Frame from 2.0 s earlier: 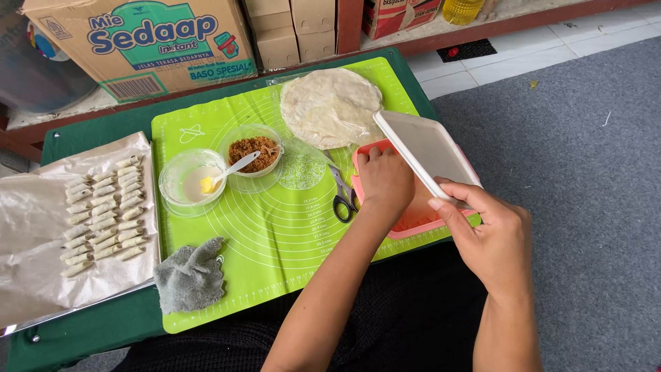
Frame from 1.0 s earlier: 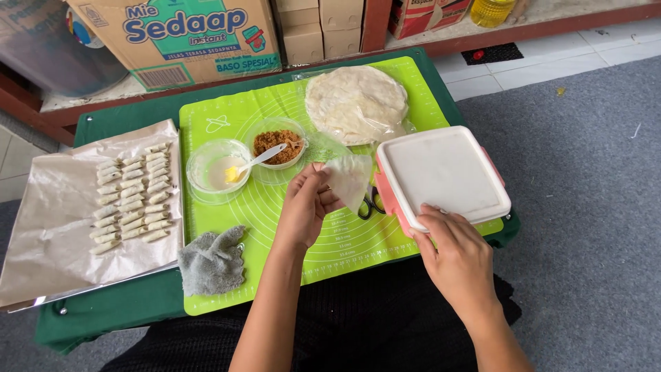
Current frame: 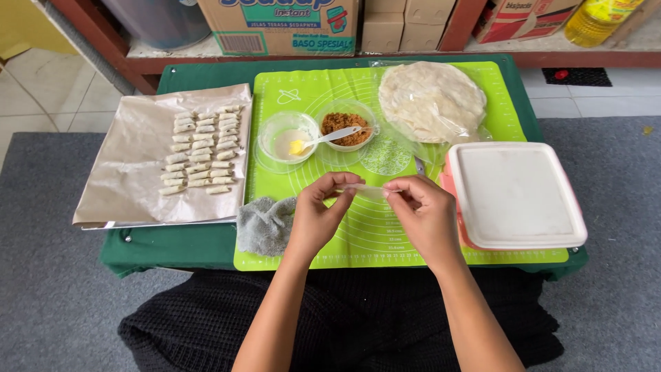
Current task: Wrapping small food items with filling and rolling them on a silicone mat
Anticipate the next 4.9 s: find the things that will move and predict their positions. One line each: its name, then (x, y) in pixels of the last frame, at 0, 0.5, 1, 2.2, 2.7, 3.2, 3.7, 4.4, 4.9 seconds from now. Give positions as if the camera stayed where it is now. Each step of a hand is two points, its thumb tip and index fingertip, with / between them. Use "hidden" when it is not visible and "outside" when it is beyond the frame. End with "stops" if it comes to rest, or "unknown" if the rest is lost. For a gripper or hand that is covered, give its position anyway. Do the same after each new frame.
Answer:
triangular pastry wrapper: (367, 191) (353, 199) (357, 195) stops
small clear plastic spoon: (365, 129) (365, 129) (365, 129) (359, 140) (357, 141) (357, 139) (354, 142) (361, 136) (359, 141)
left hand: (355, 192)/(359, 180) (326, 218)/(342, 210) (338, 217)/(348, 203) (332, 178)/(337, 148) stops
right hand: (387, 194)/(384, 187) (381, 207)/(363, 199) (373, 199)/(364, 190) (364, 139)/(366, 142) (365, 140)/(364, 141) (364, 141)/(365, 144) (359, 144)/(361, 146) (375, 138)/(370, 140) (365, 140)/(365, 143)

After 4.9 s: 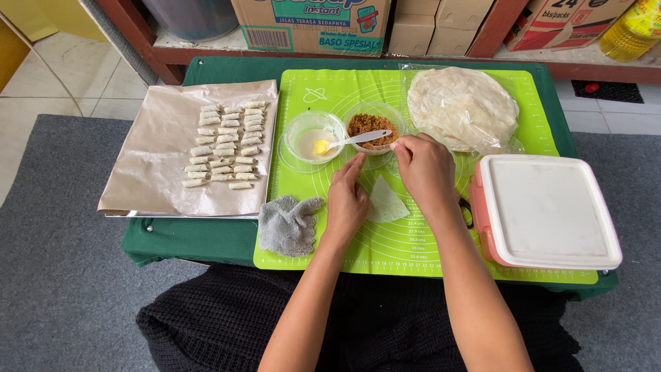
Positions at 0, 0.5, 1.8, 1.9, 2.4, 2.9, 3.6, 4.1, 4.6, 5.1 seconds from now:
small clear plastic spoon: (386, 146) (392, 142) (405, 203) (404, 203) (402, 207) (387, 199) (396, 203) (402, 150) (394, 141) hidden
left hand: (355, 186)/(364, 154) (355, 187)/(364, 155) (369, 214)/(365, 199) (369, 216)/(364, 201) (370, 216)/(365, 204) (369, 216)/(366, 204) (369, 217)/(365, 205) (369, 217)/(366, 203) (364, 218)/(364, 205) (343, 210)/(344, 183)
right hand: (395, 146)/(395, 149) (407, 146)/(402, 152) (426, 207)/(420, 215) (423, 208)/(420, 213) (417, 211)/(418, 213) (400, 206)/(400, 207) (411, 209)/(409, 210) (418, 160)/(418, 162) (396, 144)/(407, 135) (357, 131)/(367, 118)

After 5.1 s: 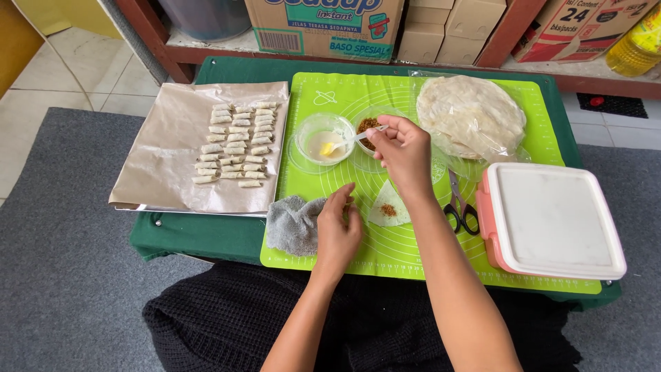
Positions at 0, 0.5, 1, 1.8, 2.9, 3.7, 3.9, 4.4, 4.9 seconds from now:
pastry brush with yellow head: (353, 138) (359, 135) (374, 138) (370, 138) (415, 172) (377, 137) (351, 135) (351, 153) (353, 153)
left hand: (351, 211)/(352, 184) (346, 193)/(334, 165) (347, 195)/(333, 164) (345, 199)/(333, 167) (367, 215)/(356, 174) (364, 212)/(359, 182) (362, 209)/(360, 185) (362, 206)/(367, 194) (368, 220)/(364, 214)
right hand: (368, 133)/(378, 122) (370, 130)/(367, 123) (386, 127)/(385, 118) (409, 109)/(405, 113) (466, 153)/(461, 154) (435, 120)/(431, 119) (380, 120)/(379, 121) (371, 166)/(367, 150) (413, 212)/(408, 206)

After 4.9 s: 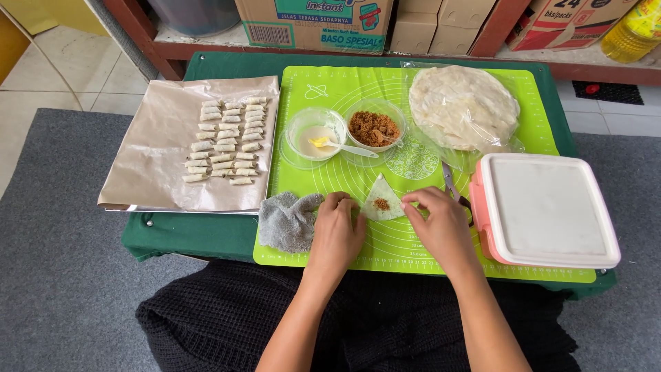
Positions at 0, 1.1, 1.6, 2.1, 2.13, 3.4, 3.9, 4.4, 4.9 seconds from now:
triangular pastry wrapper: (382, 202) (389, 200) (389, 199) (391, 199) (391, 199) (396, 201) (395, 201) (393, 200) (391, 197)
left hand: (360, 215)/(356, 209) (371, 212)/(373, 204) (374, 208)/(381, 199) (377, 204)/(381, 198) (377, 204)/(380, 197) (385, 208)/(387, 204) stops
right hand: (405, 206)/(400, 200) (385, 229)/(380, 223) (384, 227)/(379, 221) (387, 230)/(382, 226) (388, 229)/(382, 226) (411, 217)/(413, 206) (410, 218)/(412, 214) (404, 217)/(405, 217) (399, 216)/(396, 216)

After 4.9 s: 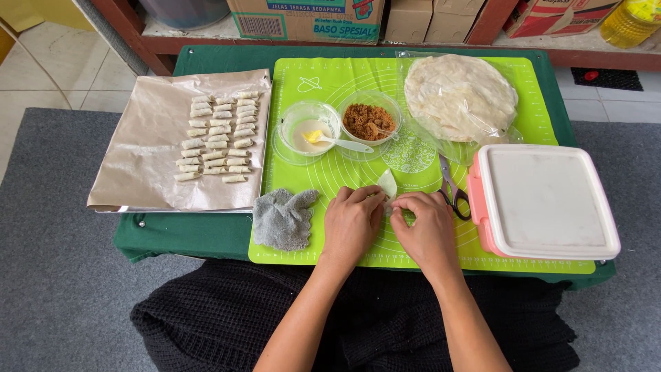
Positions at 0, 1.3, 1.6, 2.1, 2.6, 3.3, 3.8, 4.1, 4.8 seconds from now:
left hand: (378, 203)/(383, 198) (378, 204)/(383, 197) (379, 205)/(386, 199) (366, 209)/(383, 207) (367, 208)/(380, 204) (378, 211)/(380, 204) (380, 211)/(380, 205) (379, 207)/(380, 203) (378, 200)/(377, 197)
right hand: (396, 211)/(392, 211) (393, 200)/(395, 193) (393, 203)/(396, 196) (392, 204)/(389, 201) (389, 216)/(385, 207) (390, 207)/(388, 205) (391, 208)/(391, 206) (394, 206)/(391, 206) (393, 203)/(395, 202)

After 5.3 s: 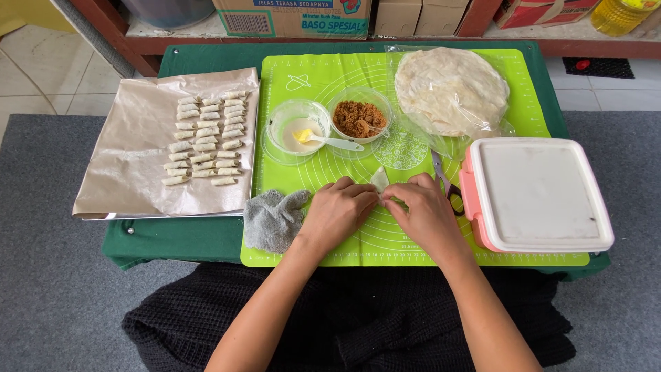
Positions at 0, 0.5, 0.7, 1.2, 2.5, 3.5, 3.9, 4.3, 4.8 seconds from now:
left hand: (370, 201)/(373, 200) (370, 201)/(372, 197) (371, 198)/(372, 195) (374, 195)/(372, 192) (370, 189)/(372, 188) (372, 184)/(373, 183) (374, 185)/(374, 187) (374, 187)/(376, 183) (375, 182)/(377, 180)
right hand: (390, 204)/(383, 201) (386, 202)/(381, 199) (386, 200)/(383, 197) (382, 194)/(387, 195) (388, 194)/(390, 194) (390, 187)/(388, 184) stops

